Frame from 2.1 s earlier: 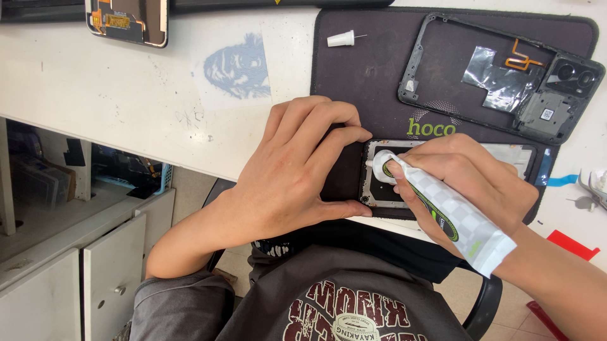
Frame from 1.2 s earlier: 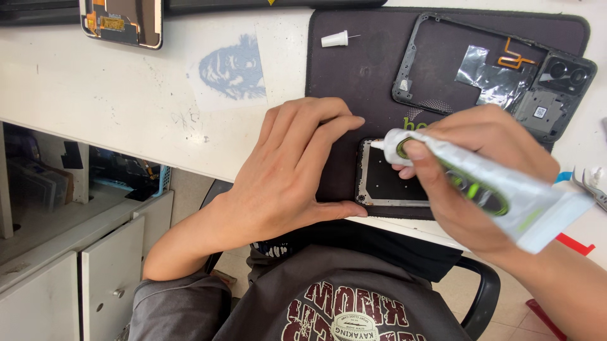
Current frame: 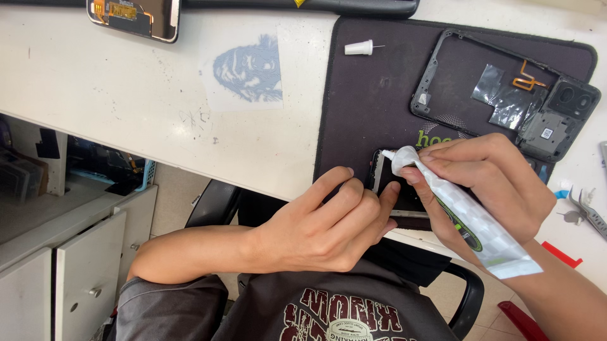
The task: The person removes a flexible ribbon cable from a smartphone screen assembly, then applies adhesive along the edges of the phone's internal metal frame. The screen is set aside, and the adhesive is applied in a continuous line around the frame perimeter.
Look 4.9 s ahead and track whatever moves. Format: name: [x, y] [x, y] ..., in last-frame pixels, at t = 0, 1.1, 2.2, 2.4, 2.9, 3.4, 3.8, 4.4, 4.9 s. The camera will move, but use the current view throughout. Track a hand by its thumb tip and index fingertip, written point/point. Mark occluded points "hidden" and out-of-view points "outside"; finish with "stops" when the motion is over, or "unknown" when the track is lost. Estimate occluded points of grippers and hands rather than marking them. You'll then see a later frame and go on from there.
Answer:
white checkered glue tube with green label: [463, 216] [456, 217] [460, 223] [461, 223] [468, 224] [472, 222] [480, 224] [496, 225] [509, 226]
left hand: [391, 222]/[391, 184] [398, 219]/[391, 184] [397, 227]/[389, 184] [398, 227]/[388, 184] [396, 225]/[386, 185] [386, 227]/[365, 195] stops
right hand: [406, 171]/[432, 164] [418, 170]/[436, 167] [425, 171]/[445, 175] [431, 173]/[449, 176] [437, 173]/[458, 176] [445, 172]/[467, 176] [451, 172]/[474, 176] [471, 172]/[492, 176] [485, 171]/[505, 178]

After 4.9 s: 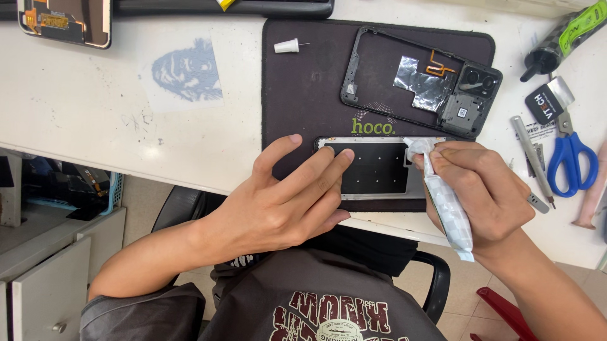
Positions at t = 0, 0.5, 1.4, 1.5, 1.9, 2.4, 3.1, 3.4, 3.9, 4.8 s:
white checkered glue tube with green label: [443, 199] [454, 199] [470, 198] [472, 198] [478, 198] [487, 198] [492, 200] [489, 202] [484, 205] [477, 224]
left hand: [343, 210]/[317, 186] [342, 208]/[315, 185] [341, 208]/[317, 183] [341, 207]/[317, 182] [341, 207]/[317, 181] [347, 214]/[340, 169] [348, 219]/[348, 161] [349, 220]/[346, 160] [352, 223]/[343, 161] [349, 224]/[341, 157]
right hand: [420, 153]/[434, 156] [428, 154]/[447, 156] [450, 151]/[466, 154] [451, 153]/[469, 154] [459, 156]/[476, 156] [467, 155]/[483, 157] [473, 154]/[490, 161] [473, 165]/[486, 167] [473, 175]/[484, 175] [466, 195]/[477, 193]

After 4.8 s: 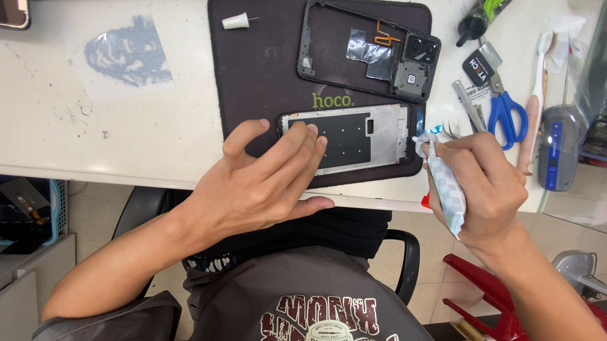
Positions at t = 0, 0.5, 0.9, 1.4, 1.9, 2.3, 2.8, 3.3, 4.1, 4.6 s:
white checkered glue tube with green label: [445, 184] [446, 194] [447, 195] [495, 208] outside outside outside outside [556, 179] [493, 163]
crumpled white tissue: [566, 30] [566, 30] [566, 30] [566, 30] [566, 30] [587, 4] [580, 112] outside [403, 86] [30, 27]
left hand: [328, 202]/[311, 137] [333, 199]/[313, 136] [331, 198]/[313, 134] [332, 198]/[316, 134] [563, 22]/[584, 11] outside [591, 122]/outside outside [335, 162]/[376, 95] [109, 138]/[78, 70]
right hand: [432, 160]/[441, 154] [433, 167]/[437, 153] [433, 169]/[438, 158] [453, 170]/[467, 174] outside outside outside outside/[606, 174] [577, 158]/[559, 135] [416, 161]/[419, 128]

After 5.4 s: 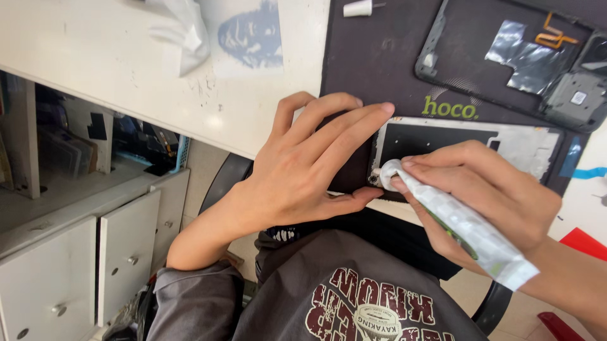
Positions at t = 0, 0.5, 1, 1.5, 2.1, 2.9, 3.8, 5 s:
white checkered glue tube with green label: [457, 220] [452, 216] [444, 218] [441, 218] [435, 220] [430, 223] [432, 226] [431, 232]
right hand: [402, 186]/[411, 162] [397, 176]/[406, 158] [393, 178]/[401, 161] [394, 179]/[398, 161] [395, 184]/[397, 162] [391, 189]/[393, 168] [389, 192]/[398, 174] [391, 200]/[396, 181]

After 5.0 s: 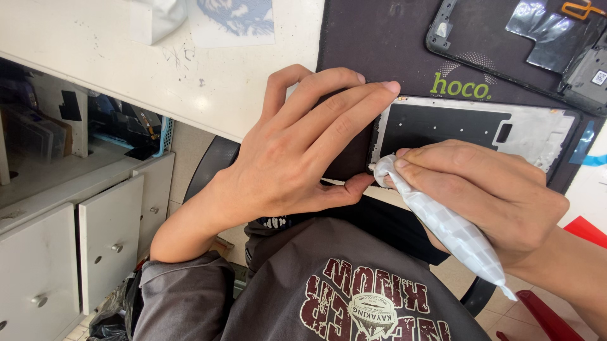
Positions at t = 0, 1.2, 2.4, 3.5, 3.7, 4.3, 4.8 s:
white checkered glue tube with green label: [442, 222] [439, 224] [440, 222] [454, 225] [455, 227] [467, 228] [473, 231]
left hand: [361, 175]/[388, 89] [362, 172]/[384, 95] [359, 171]/[386, 102] [369, 170]/[381, 102] [363, 169]/[381, 101] [367, 170]/[378, 99] [370, 172]/[377, 98]
right hand: [398, 186]/[404, 166] [397, 199]/[402, 168] [397, 195]/[398, 164] [409, 199]/[410, 166] [409, 198]/[413, 168] [420, 200]/[429, 169] [429, 202]/[433, 171]

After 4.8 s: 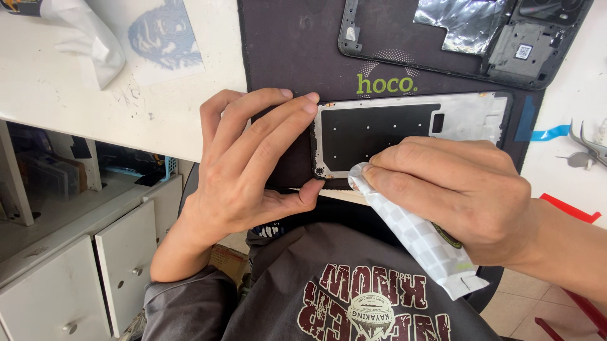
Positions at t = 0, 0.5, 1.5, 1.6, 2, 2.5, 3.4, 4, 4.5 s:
white checkered glue tube with green label: [415, 226] [421, 228] [427, 222] [429, 223] [436, 224] [443, 222] [462, 223] [478, 224] [480, 221]
left hand: [324, 176]/[307, 106] [318, 175]/[303, 106] [316, 172]/[302, 105] [316, 172]/[302, 105] [319, 173]/[301, 103] [320, 171]/[301, 100] [326, 175]/[299, 101] stops
right hand: [373, 201]/[372, 171] [382, 201]/[380, 172] [402, 195]/[389, 164] [398, 195]/[386, 165] [406, 196]/[393, 163] [414, 199]/[402, 164] [429, 195]/[422, 162] [442, 194]/[442, 165] [445, 195]/[443, 161]

